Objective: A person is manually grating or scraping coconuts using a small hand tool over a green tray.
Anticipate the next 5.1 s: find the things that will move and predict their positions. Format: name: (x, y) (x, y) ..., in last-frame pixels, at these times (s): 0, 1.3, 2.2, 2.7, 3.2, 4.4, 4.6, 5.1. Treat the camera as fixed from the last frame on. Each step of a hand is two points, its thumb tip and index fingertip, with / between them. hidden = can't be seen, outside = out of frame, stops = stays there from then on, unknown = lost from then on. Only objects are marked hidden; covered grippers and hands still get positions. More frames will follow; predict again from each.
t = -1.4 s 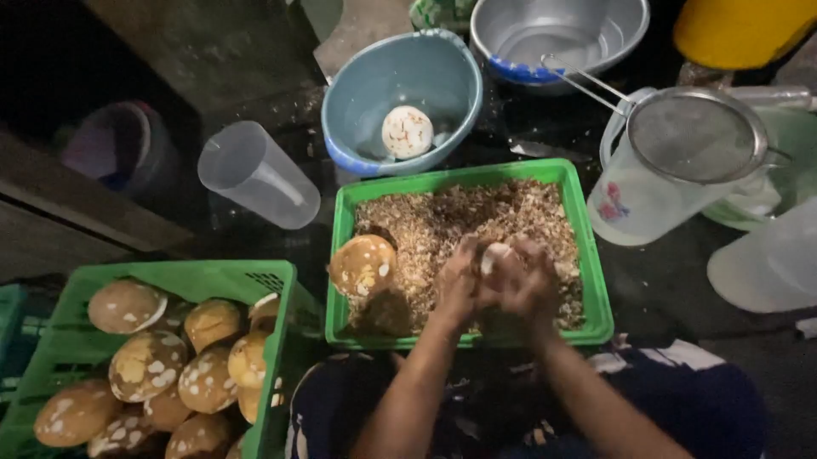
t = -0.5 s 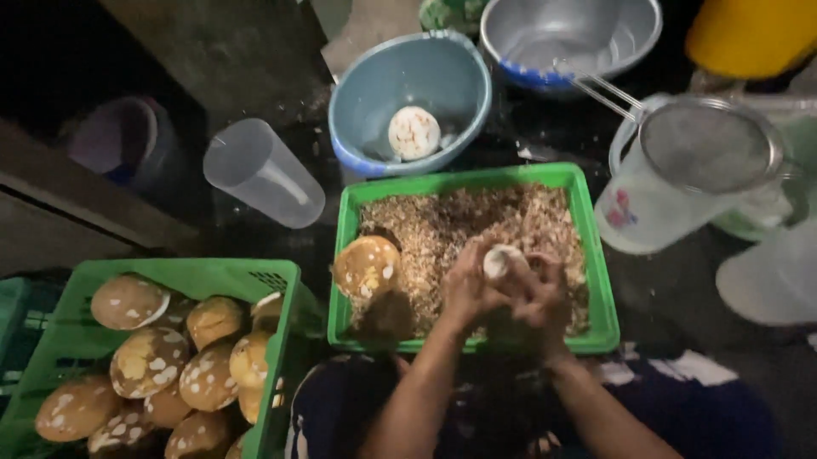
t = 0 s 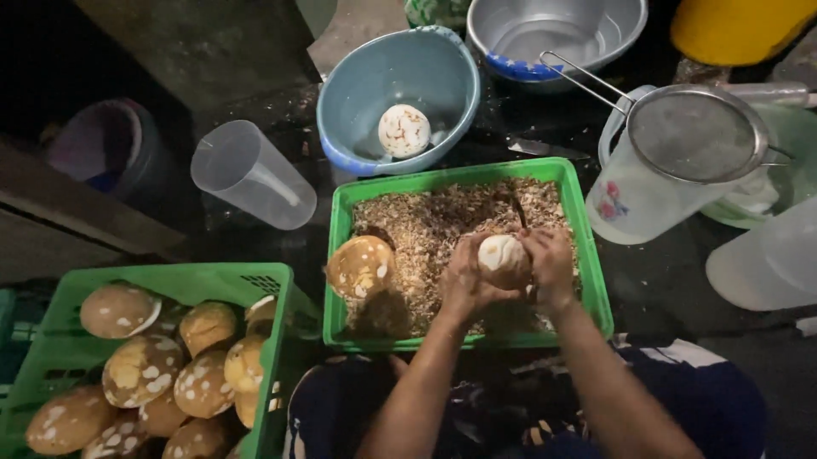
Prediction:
small dark scraping knife: (520, 214) hidden (526, 220) (529, 216) (520, 230) (514, 235) (519, 219) (529, 226)
left hand: (520, 301)/(489, 237) (518, 292)/(494, 230) (518, 297)/(500, 235) (521, 280)/(483, 230) (517, 308)/(500, 236) (520, 293)/(506, 224) (518, 302)/(514, 232) (495, 301)/(501, 226)
right hand: (526, 234)/(528, 228) (498, 254)/(513, 235) (523, 239)/(525, 230) (520, 257)/(517, 243) (520, 255)/(534, 242) (521, 253)/(521, 238) (518, 234)/(530, 227) (532, 245)/(524, 246)

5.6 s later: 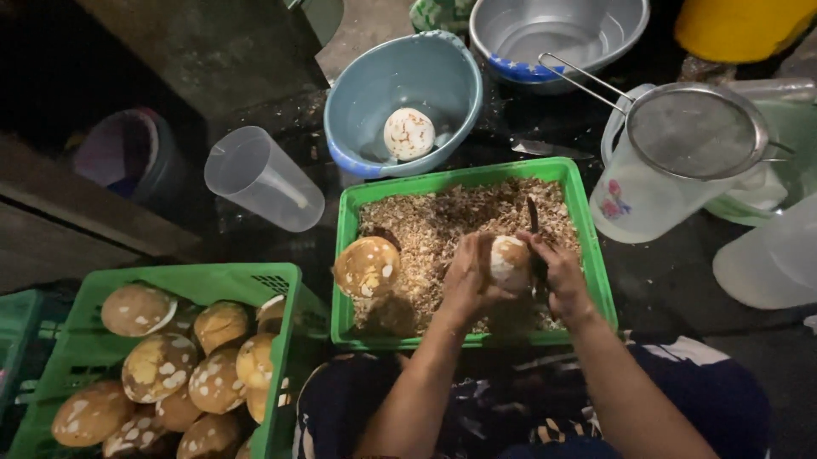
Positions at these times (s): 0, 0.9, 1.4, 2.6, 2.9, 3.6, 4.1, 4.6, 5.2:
small dark scraping knife: (534, 219) (476, 259) (477, 262) (490, 256) (497, 241) (532, 218) (496, 235) (534, 236) (521, 223)
left hand: (516, 301)/(495, 238) (496, 271)/(499, 251) (505, 282)/(492, 239) (508, 286)/(496, 232) (519, 303)/(503, 234) (524, 291)/(492, 236) (513, 293)/(499, 244) (532, 303)/(493, 223) (531, 305)/(513, 236)
right hand: (527, 233)/(513, 233) (498, 279)/(489, 260) (498, 277)/(490, 258) (495, 272)/(493, 251) (517, 250)/(516, 243) (526, 232)/(524, 234) (505, 250)/(510, 246) (529, 250)/(534, 242) (528, 231)/(521, 228)

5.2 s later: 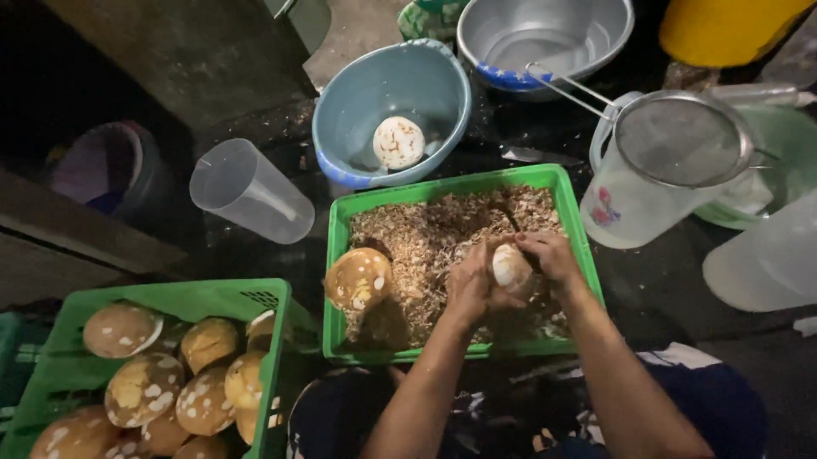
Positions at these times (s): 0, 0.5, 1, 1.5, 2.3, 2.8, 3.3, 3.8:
small dark scraping knife: (514, 227) (523, 228) (478, 248) (496, 239) (524, 226) (531, 221) (492, 246) (523, 224)
left hand: (526, 311)/(507, 240) (517, 298)/(513, 240) (496, 265)/(494, 271) (533, 300)/(504, 239) (524, 310)/(507, 240) (519, 304)/(516, 242) (511, 286)/(498, 253) (529, 299)/(508, 240)
right hand: (522, 234)/(515, 231) (518, 240)/(517, 241) (491, 262)/(491, 244) (512, 246)/(525, 233) (501, 273)/(513, 239) (529, 228)/(519, 234) (508, 271)/(506, 247) (525, 233)/(540, 225)

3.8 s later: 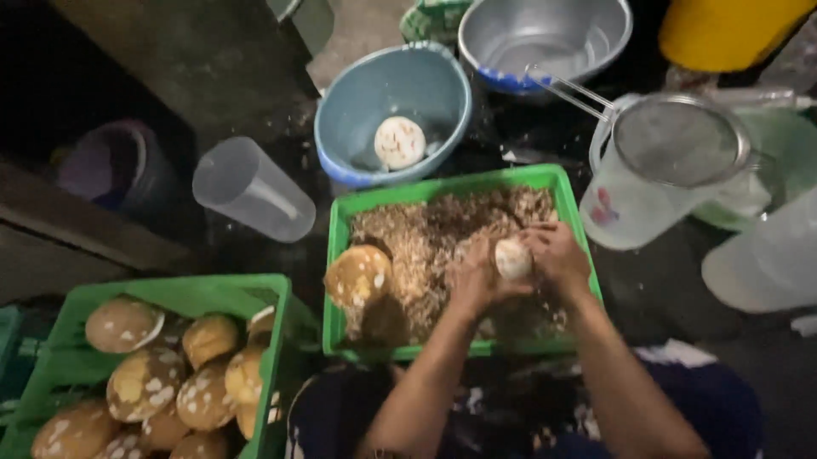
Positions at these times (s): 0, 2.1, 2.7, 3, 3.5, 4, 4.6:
white peeled coconut: (512, 260) (500, 272) (508, 255) (512, 263) (505, 268) (500, 275) (495, 259)
small dark scraping knife: (517, 224) (531, 223) (476, 248) (507, 221) (534, 219) (511, 237) (458, 269)
left hand: (523, 298)/(502, 240) (524, 294)/(478, 242) (505, 293)/(494, 245) (513, 296)/(505, 244) (518, 301)/(504, 247) (511, 298)/(494, 232) (506, 283)/(488, 240)
right hand: (518, 233)/(533, 225) (528, 251)/(530, 230) (503, 268)/(504, 261) (514, 247)/(511, 240) (531, 229)/(525, 233) (516, 258)/(514, 243) (482, 284)/(473, 262)

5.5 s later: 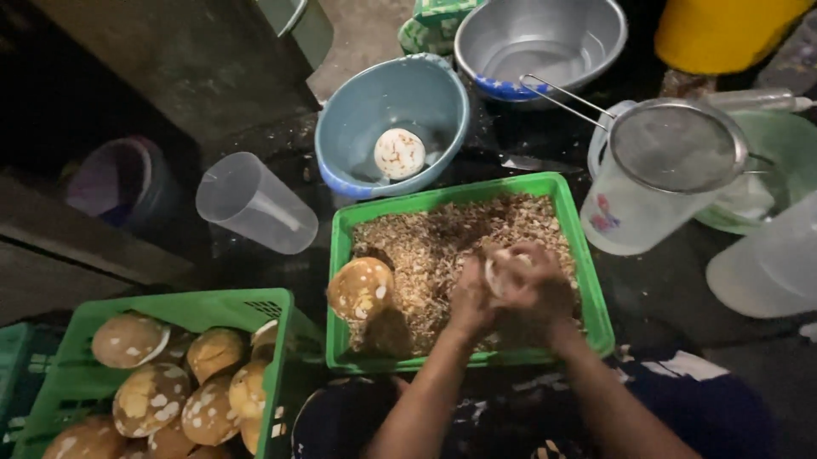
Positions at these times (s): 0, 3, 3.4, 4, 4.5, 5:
white peeled coconut: (500, 270) (376, 139) stops
brown unpeeled coconut: hidden (167, 429) (381, 311) (499, 292) (501, 296) (497, 285)
small dark scraping knife: (483, 255) hidden (509, 246) (468, 293) (498, 254) (470, 283)
left hand: (525, 308)/(500, 254) (159, 442)/(177, 416) (384, 335)/(360, 275) (508, 297)/(480, 273) (516, 342)/(495, 270) (491, 322)/(481, 289)
right hand: (517, 264)/(513, 258) (516, 288)/(492, 274) (530, 307)/(517, 265) (499, 310)/(487, 289) (494, 274)/(500, 267) (494, 293)/(493, 281)

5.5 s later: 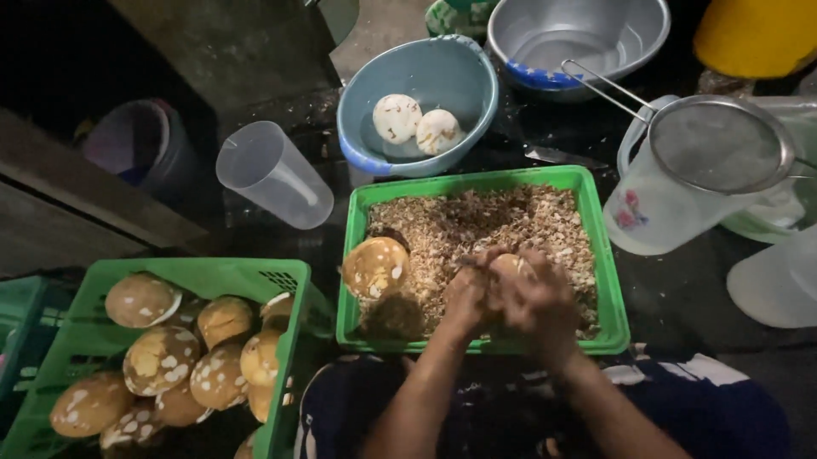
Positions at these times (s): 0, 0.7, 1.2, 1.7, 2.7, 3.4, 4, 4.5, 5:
small dark scraping knife: (475, 264) hidden hidden (529, 230) (527, 230) (497, 262) (516, 222) (524, 230) (488, 263)
left hand: (513, 307)/(502, 265) (534, 327)/(498, 245) (533, 314)/(510, 255) (522, 305)/(515, 254) (532, 285)/(525, 246) (522, 302)/(503, 246) (523, 285)/(525, 255) (542, 320)/(519, 249) (523, 291)/(502, 258)
right hand: (504, 286)/(507, 275) (543, 259)/(552, 253) (524, 279)/(522, 255) (539, 256)/(526, 251) (544, 252)/(531, 254) (515, 277)/(515, 263) (533, 237)/(529, 236) (535, 241)/(534, 249) (506, 278)/(492, 258)

